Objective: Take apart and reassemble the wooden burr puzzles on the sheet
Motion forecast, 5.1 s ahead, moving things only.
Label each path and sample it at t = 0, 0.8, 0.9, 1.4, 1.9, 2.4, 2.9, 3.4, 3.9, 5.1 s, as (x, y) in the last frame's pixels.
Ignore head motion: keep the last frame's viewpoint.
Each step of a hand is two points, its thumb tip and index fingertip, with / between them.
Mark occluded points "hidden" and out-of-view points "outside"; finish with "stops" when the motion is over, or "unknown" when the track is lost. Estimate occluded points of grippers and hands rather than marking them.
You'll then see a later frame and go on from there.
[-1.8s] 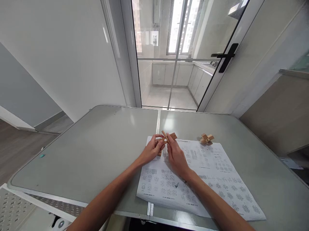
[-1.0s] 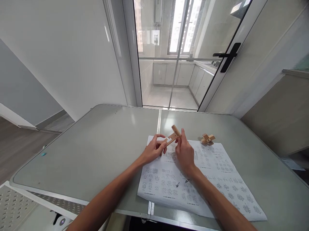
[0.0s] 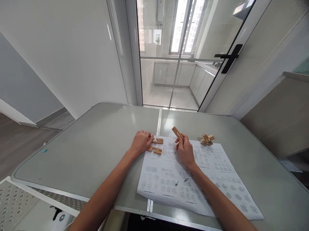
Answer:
brown wooden slotted puzzle piece: (177, 133) (176, 133) (176, 133) (174, 132) (171, 133) (169, 133) (173, 132) (171, 131) (171, 131) (163, 135)
brown wooden notched puzzle piece: (157, 141) (150, 140) stops
brown wooden notched puzzle piece: (156, 151) (158, 153) (158, 154) (162, 142) (167, 138) (166, 138) (167, 136) (166, 136) (166, 137) (170, 135)
left hand: (153, 136)/(151, 140) (160, 147)/(153, 150) (160, 147)/(152, 151) (159, 134)/(155, 145) (165, 137)/(165, 141) (165, 138)/(166, 140) (166, 138)/(166, 142) (165, 138)/(165, 143) stops
right hand: (180, 137)/(177, 136) (180, 137)/(177, 136) (180, 137)/(177, 136) (178, 138)/(174, 135) (176, 140)/(172, 135) (173, 142)/(170, 132) (176, 141)/(174, 130) (175, 142)/(172, 130) (175, 142)/(172, 130) (168, 146)/(165, 134)

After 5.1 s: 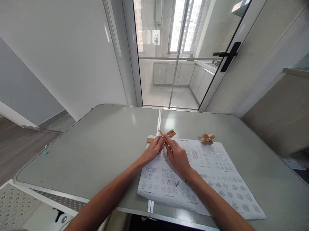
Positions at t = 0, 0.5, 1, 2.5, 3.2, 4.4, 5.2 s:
brown wooden slotted puzzle piece: (163, 135) (161, 135) (161, 136) (155, 131) (161, 135) (165, 139) (167, 138)
brown wooden notched puzzle piece: (150, 141) (150, 141) (150, 141) (177, 138) (172, 139) (171, 143) (172, 142)
brown wooden notched puzzle piece: (169, 135) (164, 132) (165, 133) (157, 127) (165, 132) (168, 135) (170, 136)
left hand: (165, 138)/(164, 144) (161, 135)/(161, 141) (163, 136)/(162, 142) (156, 131)/(153, 138) (163, 137)/(163, 142) (166, 141)/(166, 149) (167, 144)/(164, 150)
right hand: (168, 146)/(164, 134) (169, 145)/(165, 140) (170, 145)/(165, 142) (180, 133)/(177, 137) (173, 140)/(167, 140) (171, 142)/(169, 144) (173, 141)/(170, 142)

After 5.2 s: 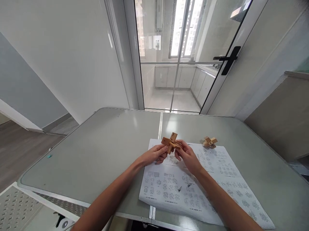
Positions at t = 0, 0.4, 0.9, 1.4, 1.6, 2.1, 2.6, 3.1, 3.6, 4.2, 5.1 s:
brown wooden slotted puzzle piece: (168, 142) (168, 141) (181, 143) (213, 153) (224, 156) (230, 158) stops
pale wooden burr puzzle: (210, 142) (210, 142) (210, 142) (210, 142) (210, 142) (210, 142) (210, 141) (211, 141) (190, 141) (174, 153) (174, 155)
left hand: (169, 147)/(167, 154) (170, 147)/(167, 154) (172, 151)/(173, 155) (173, 152)/(174, 154) (173, 152)/(174, 154) (173, 153)/(174, 154) (174, 154)/(174, 154) (174, 154)/(174, 155) (174, 151)/(173, 150) (179, 162)/(176, 147) (177, 157)/(176, 157)
right hand: (175, 144)/(173, 145) (176, 143)/(173, 144) (193, 145)/(188, 145) unknown

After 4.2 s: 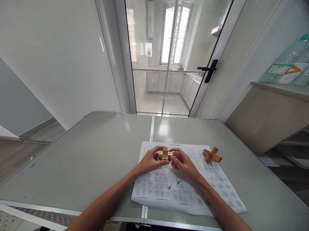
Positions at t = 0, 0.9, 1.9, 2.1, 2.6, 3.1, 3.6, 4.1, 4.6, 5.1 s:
pale wooden burr puzzle: (165, 154) (165, 156) (166, 157) (166, 159) (160, 148) (165, 154) (166, 154) (167, 157) (168, 157) (164, 157)
left hand: (169, 163)/(167, 149) (167, 158)/(167, 159) (167, 160)/(169, 161) (168, 163)/(169, 160) (164, 152)/(161, 147) (169, 163)/(165, 149) (168, 162)/(164, 147) (163, 162)/(162, 150) (166, 170)/(166, 150) (169, 169)/(166, 150)
right hand: (171, 157)/(169, 153) (172, 159)/(168, 155) (164, 168)/(167, 149) (165, 167)/(165, 151) (169, 159)/(173, 148) (171, 157)/(171, 148) (175, 153)/(172, 154) (179, 150)/(175, 156) (177, 152)/(173, 152) (172, 156)/(167, 154)

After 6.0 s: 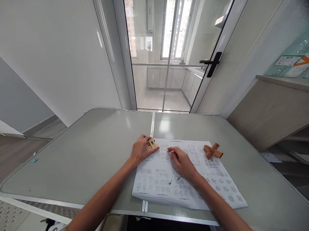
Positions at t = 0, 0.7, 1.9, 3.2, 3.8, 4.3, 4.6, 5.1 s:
brown wooden slotted puzzle piece: (212, 151) (212, 151) (175, 153) (173, 156) (174, 156) (173, 155) stops
left hand: (159, 147)/(152, 139) (157, 146)/(150, 139) (181, 174)/(177, 141) (179, 174)/(176, 146) (180, 172)/(176, 144) (179, 170)/(176, 144) (179, 169)/(175, 146) (178, 165)/(175, 146)
right hand: (172, 152)/(167, 151) (186, 148)/(183, 146) (181, 149)/(182, 157) (180, 154)/(178, 157) (181, 153)/(176, 154) (178, 156)/(176, 156) (179, 155)/(177, 157) (180, 154)/(179, 154)

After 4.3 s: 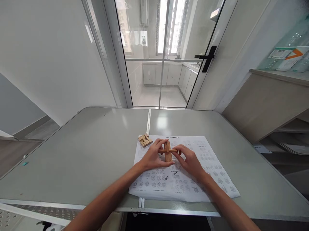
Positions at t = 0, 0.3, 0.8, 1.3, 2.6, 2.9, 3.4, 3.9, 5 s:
left hand: (174, 166)/(171, 140) (175, 165)/(171, 142) (174, 161)/(170, 142) (171, 159)/(170, 142) (170, 162)/(170, 140) (170, 163)/(170, 140) (171, 164)/(171, 141) (171, 160)/(171, 139) (171, 159)/(168, 137)
right hand: (174, 153)/(172, 153) (174, 152)/(173, 153) (175, 151)/(174, 150) (176, 150)/(176, 150) (177, 151)/(176, 152) (177, 152)/(176, 152) (178, 154)/(175, 153) (178, 156)/(173, 142) (176, 152)/(173, 148)

